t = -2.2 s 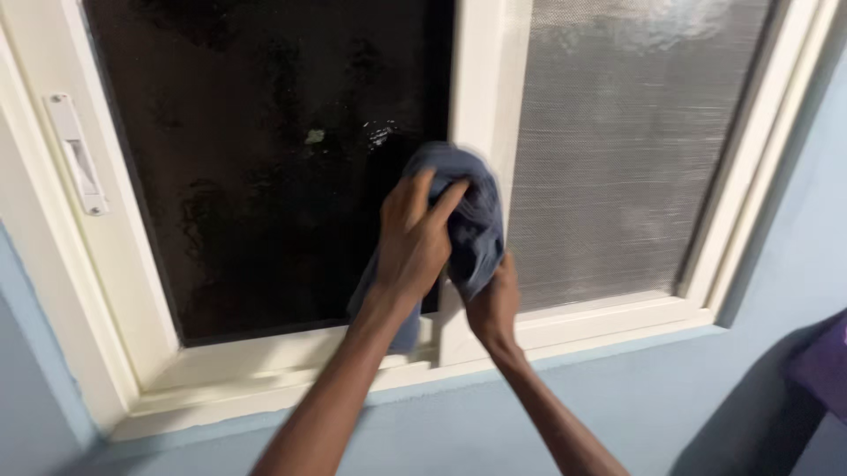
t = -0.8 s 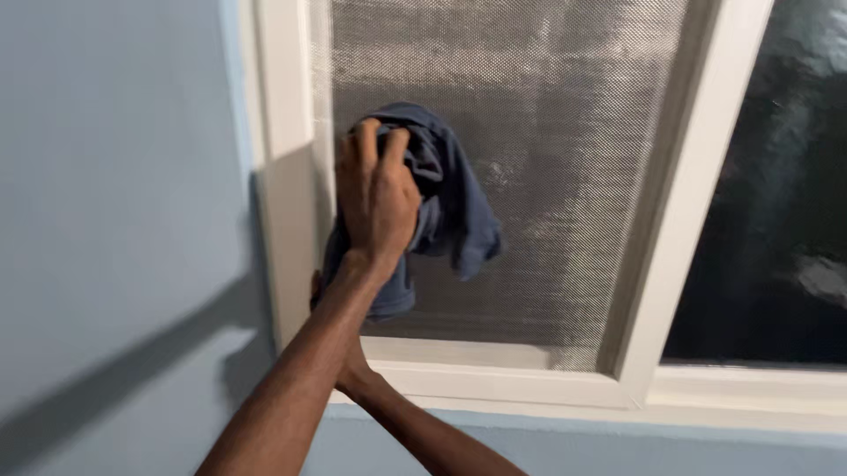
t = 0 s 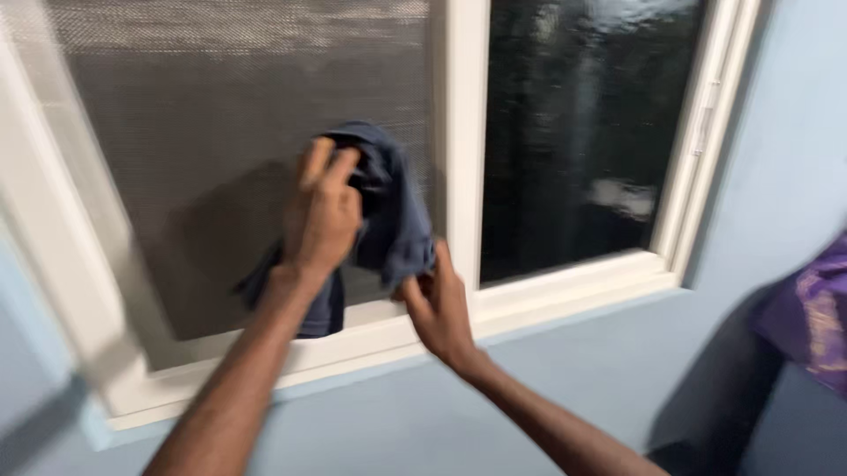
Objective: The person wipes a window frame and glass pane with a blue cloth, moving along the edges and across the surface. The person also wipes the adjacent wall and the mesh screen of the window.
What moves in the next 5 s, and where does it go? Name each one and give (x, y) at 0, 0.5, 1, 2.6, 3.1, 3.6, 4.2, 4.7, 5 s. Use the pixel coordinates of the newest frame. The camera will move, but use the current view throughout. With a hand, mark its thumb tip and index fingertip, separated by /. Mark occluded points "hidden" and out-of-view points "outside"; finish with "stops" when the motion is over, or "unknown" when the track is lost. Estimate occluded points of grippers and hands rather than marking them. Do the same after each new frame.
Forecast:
blue cloth: (364, 212) (511, 225) (490, 199) (523, 18) (601, 66) (609, 164) (600, 219) (536, 254) (495, 266)
left hand: (341, 183)/(350, 147) (494, 248)/(487, 214) (511, 213)/(484, 194) outside/(584, 2) (670, 36)/(670, 22) (626, 178)/(633, 166) (614, 231)/(613, 228) (553, 258)/(558, 255) (513, 269)/(503, 254)
right hand: (400, 269)/(408, 254) (528, 250)/(534, 227) (510, 214)/(510, 186) unknown

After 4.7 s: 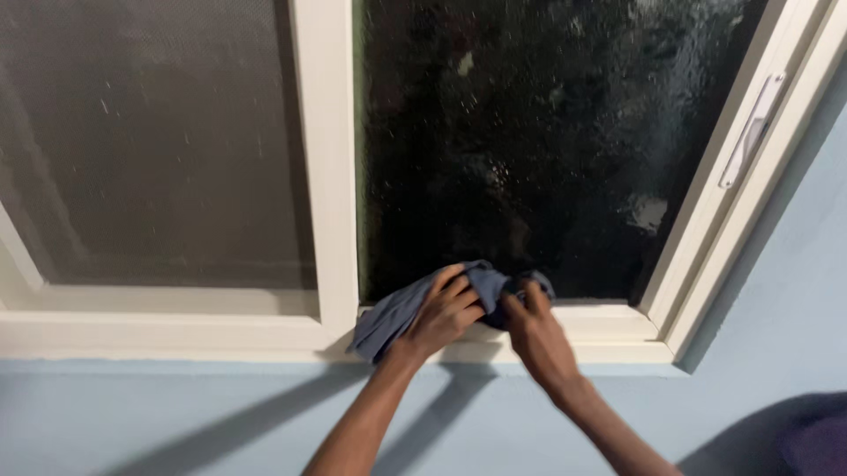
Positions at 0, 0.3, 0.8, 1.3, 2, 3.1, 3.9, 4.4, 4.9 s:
blue cloth: (450, 301) (385, 308) (374, 244) (394, 17) outside outside (496, 241) (609, 65) outside
left hand: (472, 310)/(481, 308) (410, 315)/(404, 295) (410, 253)/(382, 225) (426, 57)/(402, 30) outside outside (484, 273)/(505, 249) (580, 119)/(596, 77) outside
right hand: (513, 317)/(505, 297) (425, 340)/(415, 297) (418, 261)/(390, 223) (442, 57)/outside outside outside (528, 272)/(549, 243) (606, 109)/(654, 54) unknown

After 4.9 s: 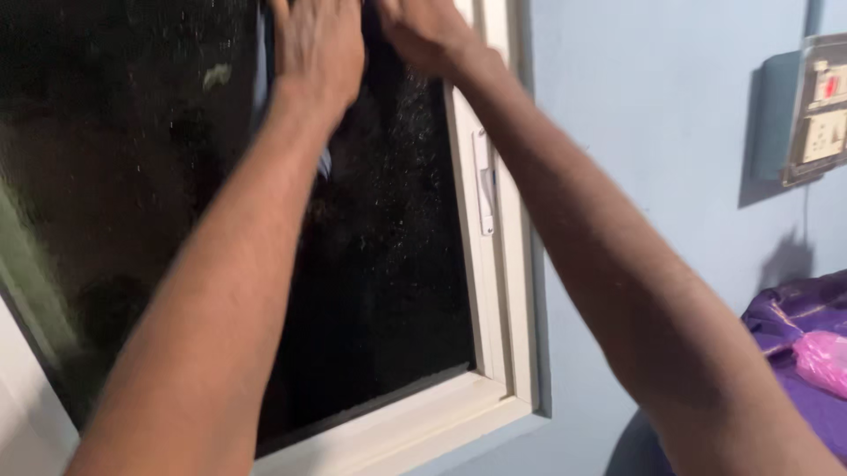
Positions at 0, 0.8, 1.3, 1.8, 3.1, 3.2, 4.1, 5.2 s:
blue cloth: (267, 66) (348, 138) (379, 167) (383, 165) (370, 155) (379, 172) (387, 270) (358, 174)
left hand: (342, 38)/(353, 2) (343, 174)/(370, 145) (371, 207)/(392, 168) (390, 231)/(383, 229) (376, 220)/(379, 188) (376, 234)/(378, 210) (375, 303)/(391, 291) (364, 235)/(367, 203)

